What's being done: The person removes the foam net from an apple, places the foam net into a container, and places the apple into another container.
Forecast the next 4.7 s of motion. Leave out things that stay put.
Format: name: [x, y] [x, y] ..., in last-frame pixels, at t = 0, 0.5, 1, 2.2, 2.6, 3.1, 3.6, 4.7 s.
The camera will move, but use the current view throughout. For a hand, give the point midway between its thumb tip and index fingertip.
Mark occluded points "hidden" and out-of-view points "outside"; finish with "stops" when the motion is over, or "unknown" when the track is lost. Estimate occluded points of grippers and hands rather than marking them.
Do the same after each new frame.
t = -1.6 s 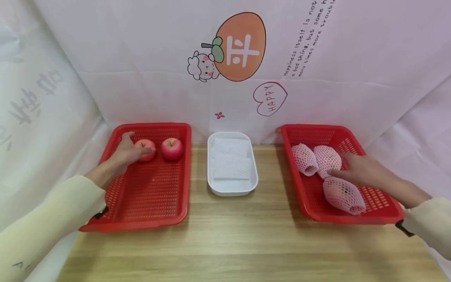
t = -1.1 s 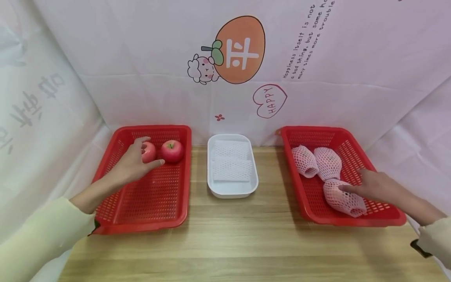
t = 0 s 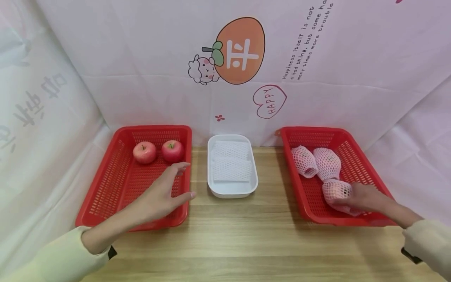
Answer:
red-yellow apple: [339, 194] [336, 193] [339, 186] [297, 182] [271, 198] [255, 215] [245, 225] [245, 228]
white foam net: [339, 195] [336, 193] [338, 186] [294, 181] [269, 198] [252, 214] [243, 224] [243, 228]
left hand: [196, 178] [208, 195] [214, 204] [224, 222] [225, 225] [224, 228] [223, 228] [221, 226]
right hand: [345, 204] [342, 199] [346, 193] [301, 183] [277, 198] [261, 214] [251, 223] [251, 227]

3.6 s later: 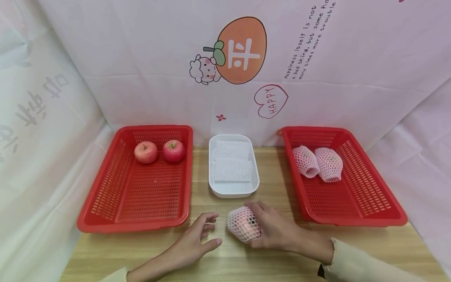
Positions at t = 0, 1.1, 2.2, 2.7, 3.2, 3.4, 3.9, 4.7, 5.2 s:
red-yellow apple: [246, 225] [246, 228] [246, 221] [245, 224] [242, 226] [239, 227] [233, 228] [215, 221] [197, 205]
white foam net: [244, 224] [244, 228] [244, 221] [243, 224] [242, 227] [241, 228] [238, 228] [254, 207] [253, 179]
left hand: [225, 228] [222, 226] [223, 222] [228, 221] [239, 224] [240, 226] [235, 227] [222, 217] [204, 201]
right hand: [252, 223] [253, 227] [250, 221] [248, 223] [246, 225] [242, 227] [242, 226] [267, 207] [265, 178]

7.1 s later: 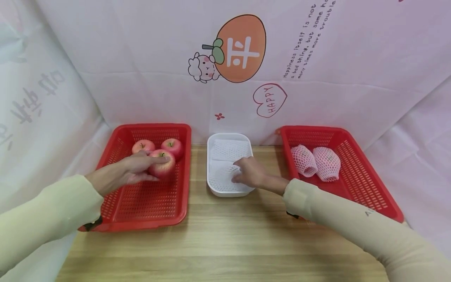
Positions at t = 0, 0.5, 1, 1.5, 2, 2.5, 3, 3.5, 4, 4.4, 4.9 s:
red-yellow apple: [161, 163] [168, 167] [170, 168] stops
left hand: [165, 154] [177, 164] [179, 166] [178, 169] [176, 170] [164, 159] [161, 154] [168, 153] [173, 156] [181, 160] [189, 167]
right hand: [237, 175] [239, 171] [248, 162] [267, 150] [292, 141] [310, 142] [313, 153] [309, 157] [306, 161] [303, 160] [302, 166]

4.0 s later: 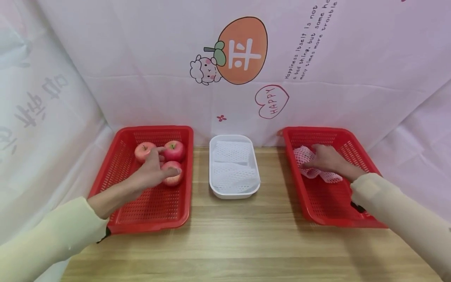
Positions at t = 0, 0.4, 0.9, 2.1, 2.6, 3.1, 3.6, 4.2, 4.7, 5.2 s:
red apple: [304, 160] [304, 159] [303, 158] [308, 143] [287, 158] [267, 184] [254, 209] [246, 226] stops
white foam net: [305, 161] [304, 160] [303, 159] [307, 143] [285, 158] [266, 184] [252, 209] [244, 226] stops
left hand: [176, 158] [184, 162] [191, 169] [200, 177] [211, 186] [222, 203] [230, 219] [228, 225] unknown
right hand: [309, 162] [305, 161] [305, 167] [309, 148] [290, 161] [269, 186] [258, 210] [251, 226] [246, 228] [246, 228]

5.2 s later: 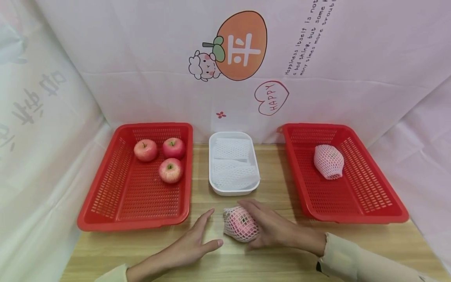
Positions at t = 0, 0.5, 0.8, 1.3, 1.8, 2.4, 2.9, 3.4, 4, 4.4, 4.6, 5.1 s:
red apple: [242, 224] [243, 223] [243, 222] [242, 223] [241, 226] [237, 226] [234, 225] [230, 224] [226, 224] [218, 223] [214, 218] [192, 203]
white foam net: [241, 224] [242, 223] [242, 222] [241, 223] [239, 226] [238, 226] [237, 226] [238, 224] [241, 220] [244, 213] [249, 196] [249, 157]
left hand: [222, 224] [223, 223] [223, 222] [226, 221] [228, 221] [236, 223] [233, 221] [230, 221] [232, 218] [225, 218] [219, 214] [198, 197]
right hand: [246, 225] [247, 223] [247, 223] [246, 224] [244, 226] [241, 225] [240, 225] [244, 222] [253, 221] [258, 207] [261, 193] [260, 154]

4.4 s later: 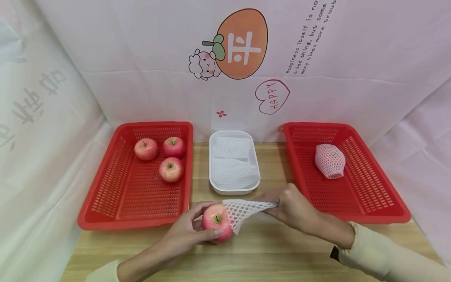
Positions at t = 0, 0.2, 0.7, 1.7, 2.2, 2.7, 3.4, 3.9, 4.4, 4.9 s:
red apple: [218, 222] [214, 218] [192, 203] [145, 161] [140, 162] [142, 164] [147, 167] [145, 169] stops
white foam net: [245, 212] [249, 196] [250, 157] [236, 135] [229, 143] [228, 152] stops
left hand: [225, 217] [219, 214] [198, 196] [149, 152] [145, 155] [143, 157] [152, 161] [148, 163] [145, 163] [143, 157]
right hand: [259, 206] [262, 193] [261, 153] [245, 129] [237, 135] [234, 147] [241, 137] [271, 124] [302, 125] [328, 137]

